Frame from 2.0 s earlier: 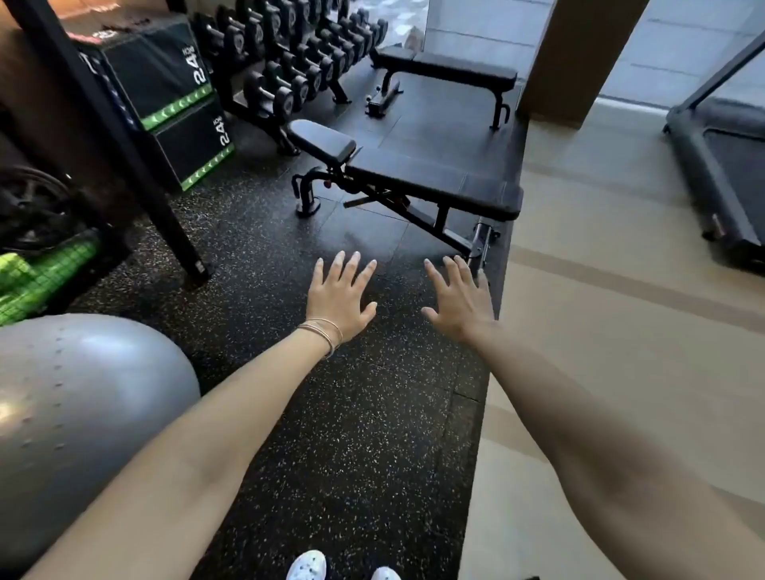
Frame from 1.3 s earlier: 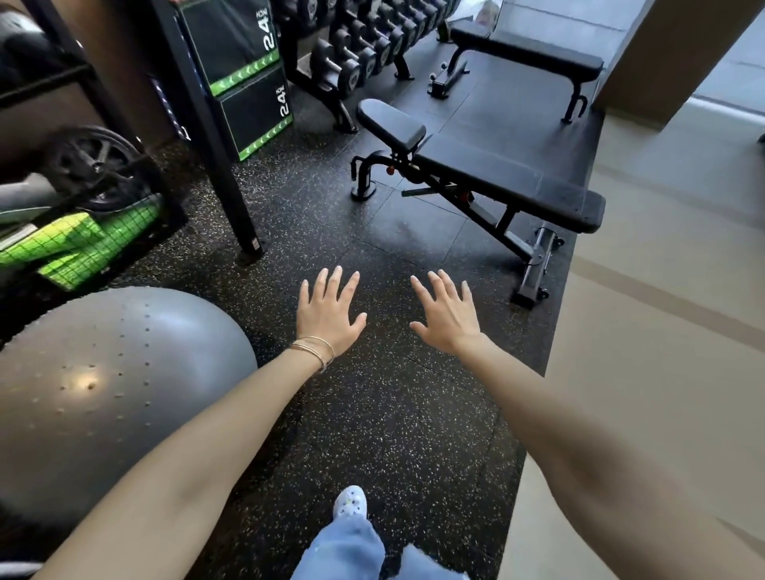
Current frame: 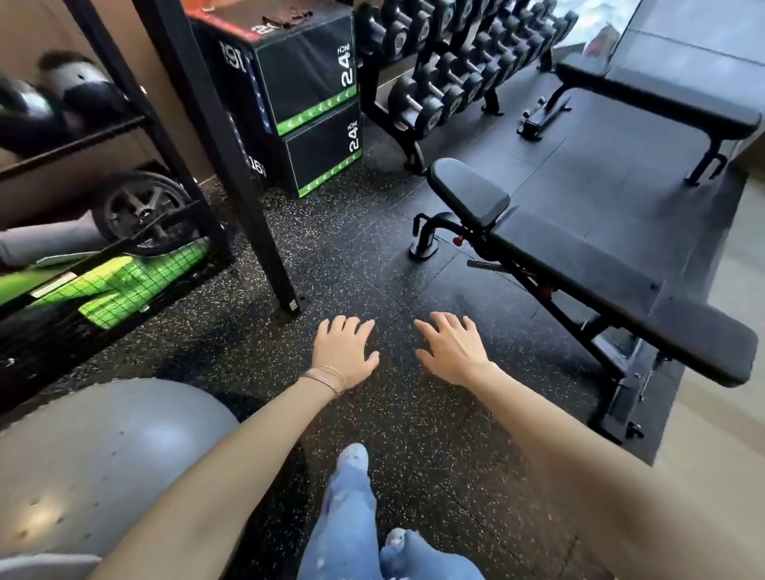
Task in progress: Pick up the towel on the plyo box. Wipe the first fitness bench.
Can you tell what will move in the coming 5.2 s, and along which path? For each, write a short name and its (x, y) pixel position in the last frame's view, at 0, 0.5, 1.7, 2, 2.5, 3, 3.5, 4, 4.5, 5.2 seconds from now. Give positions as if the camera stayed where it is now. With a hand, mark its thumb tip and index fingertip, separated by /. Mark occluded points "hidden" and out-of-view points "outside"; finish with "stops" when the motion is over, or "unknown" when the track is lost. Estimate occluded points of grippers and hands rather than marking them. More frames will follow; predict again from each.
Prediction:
small brown towel: (287, 19) (287, 19) (287, 19) (287, 19) (287, 19) (287, 19) (287, 19) (287, 19) (290, 18) (331, 20)
left hand: (377, 349)/(371, 317) (368, 234)/(367, 211) (373, 122)/(367, 112) (362, 102)/(358, 93) (330, 70)/(326, 63) (308, 47)/(303, 42) (291, 28)/(287, 21) (268, 15)/(263, 10) (273, 21)/(266, 14) (315, 14)/(318, 7)
right hand: (416, 348)/(417, 316) (398, 230)/(404, 210) (392, 118)/(390, 106) (383, 99)/(382, 89) (353, 67)/(353, 58) (328, 41)/(326, 34) (313, 24)/(309, 17) (281, 15)/(279, 7) (284, 23)/(286, 22) (329, 16)/(337, 20)

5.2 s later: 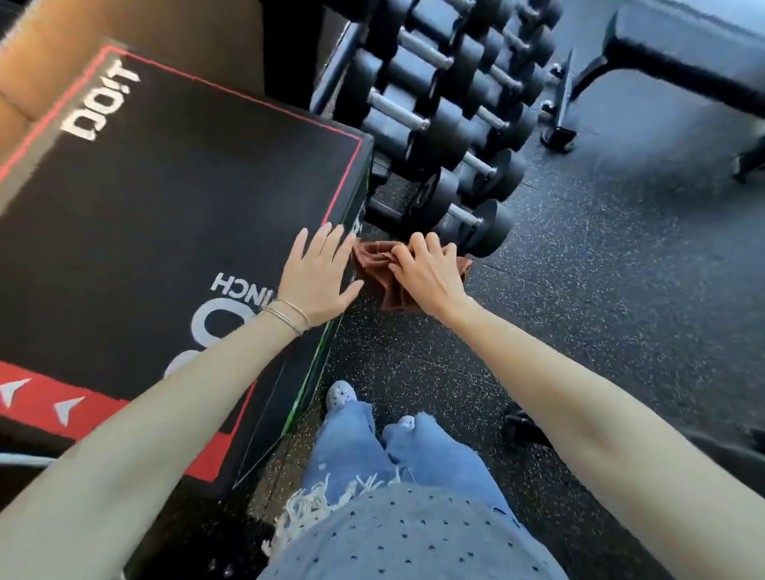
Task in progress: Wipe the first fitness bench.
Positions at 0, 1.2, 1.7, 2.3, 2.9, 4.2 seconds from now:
small brown towel: (400, 273) outside (748, 513) (683, 473) (674, 485) (708, 494)
left hand: (359, 279)/(348, 231) (735, 530)/(764, 499) (708, 471)/(730, 449) (641, 471)/(656, 438) (652, 470)/(662, 438) (675, 481)/(682, 445)
right hand: (393, 263)/(407, 253) outside (746, 512)/(754, 511) (666, 463)/(676, 458) (667, 481)/(676, 480) (701, 489)/(708, 486)

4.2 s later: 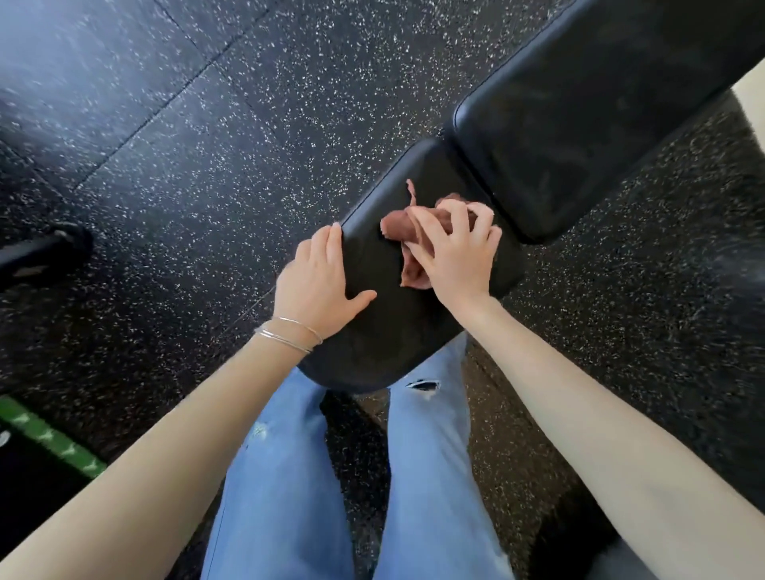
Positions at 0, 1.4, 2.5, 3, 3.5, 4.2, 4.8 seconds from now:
small brown towel: (426, 233) (373, 215) (325, 292) (346, 310) (318, 345) (316, 340) (402, 260)
left hand: (373, 290)/(335, 221) (347, 315)/(279, 293) (385, 339)/(317, 378) (388, 356)/(323, 395) (412, 326)/(366, 396) (439, 298)/(403, 375) (336, 355)/(280, 370)
right hand: (415, 238)/(421, 217) (354, 230)/(359, 203) (313, 308)/(288, 291) (342, 325)/(318, 307) (322, 359)/(289, 353) (323, 346)/(288, 350) (404, 266)/(379, 258)

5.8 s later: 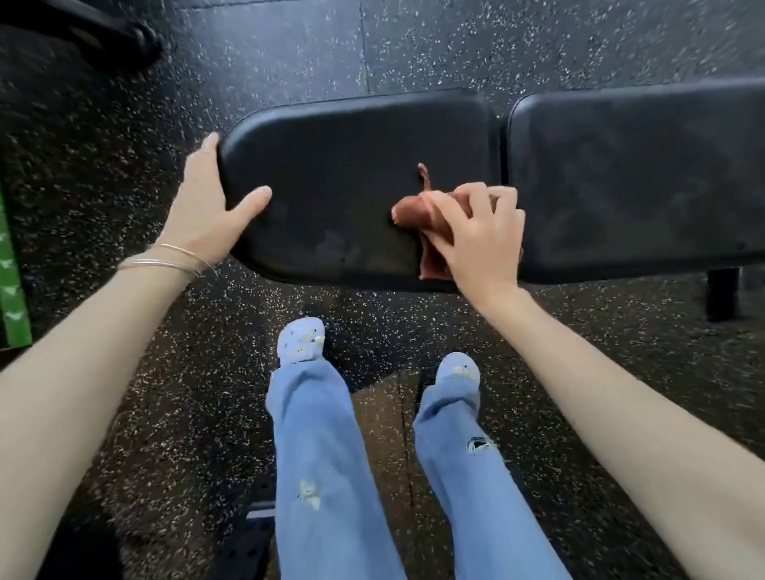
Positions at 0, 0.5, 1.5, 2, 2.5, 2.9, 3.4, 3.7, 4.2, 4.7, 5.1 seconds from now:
small brown towel: (430, 225) (283, 231) (361, 262) (393, 248) (467, 172) (517, 167) (537, 116) (536, 157) (542, 98) (568, 171) (667, 221)
left hand: (264, 192)/(208, 135) (272, 119)/(296, 98) (289, 126)/(311, 96) (329, 127)/(334, 90) (422, 135)/(409, 87) (450, 125)/(433, 78) (492, 129)/(479, 86) (483, 134)/(472, 95) (488, 134)/(477, 93) (525, 130)/(524, 83) (564, 131)/(563, 77)
right hand: (430, 220)/(433, 196) (259, 243)/(269, 218) (347, 269)/(356, 241) (388, 245)/(398, 225) (467, 167)/(485, 144) (524, 171)/(524, 153) (529, 107)/(543, 87) (525, 172)/(525, 160) (537, 81)/(552, 67) (557, 186)/(573, 167) (657, 220)/(679, 218)

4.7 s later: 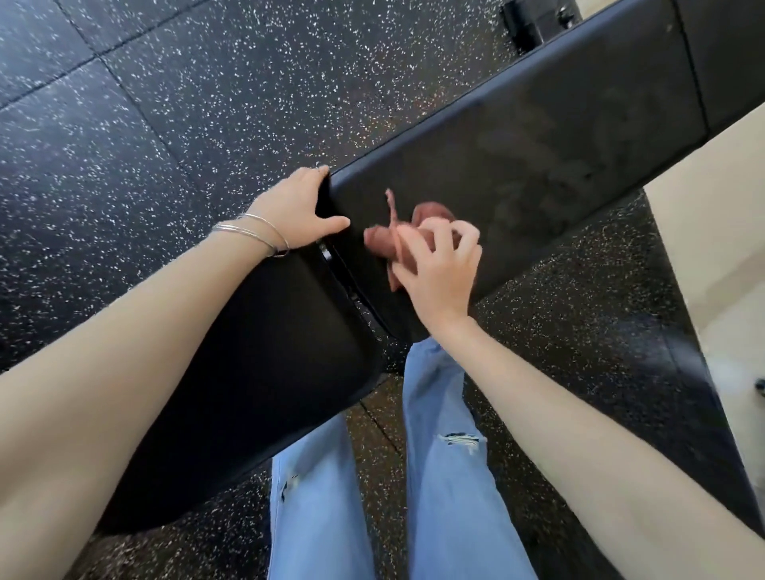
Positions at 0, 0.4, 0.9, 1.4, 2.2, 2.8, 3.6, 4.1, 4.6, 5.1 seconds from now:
small brown towel: (404, 239) (509, 238) (507, 247) (504, 255) (433, 168) (462, 115) (432, 202) (533, 136) (516, 245) (513, 69)
left hand: (345, 219)/(322, 163) (382, 201)/(356, 140) (393, 198)/(365, 140) (387, 205)/(368, 139) (383, 224)/(365, 144) (398, 220)/(372, 140) (370, 234)/(339, 156) (435, 182)/(407, 108) (460, 169)/(434, 101) (469, 149)/(438, 94)
right hand: (402, 259)/(407, 233) (500, 242)/(518, 229) (506, 249)/(522, 236) (497, 256)/(509, 241) (429, 158)/(438, 136) (457, 111)/(466, 87) (430, 201)/(424, 180) (536, 121)/(537, 98) (515, 240)/(507, 221) (508, 53)/(507, 33)

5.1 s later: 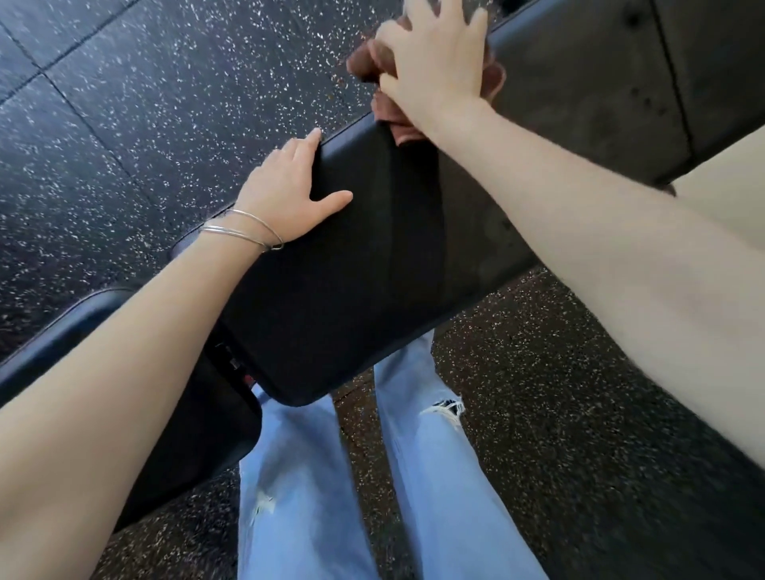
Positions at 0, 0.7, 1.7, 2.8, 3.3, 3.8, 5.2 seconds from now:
small brown towel: (404, 86) (381, 140) (439, 169) (476, 279) (566, 201) (639, 132) (581, 62)
left hand: (349, 193)/(314, 125) (356, 206)/(326, 143) (338, 201)/(330, 127) (421, 162)/(373, 83) (453, 133)/(400, 73) (457, 122)/(406, 67) (466, 110)/(427, 62)
right hand: (389, 70)/(392, 40) (371, 146)/(365, 113) (436, 167)/(447, 139) (477, 287)/(491, 265) (570, 204)/(582, 186) (639, 140)/(647, 109) (581, 67)/(589, 38)

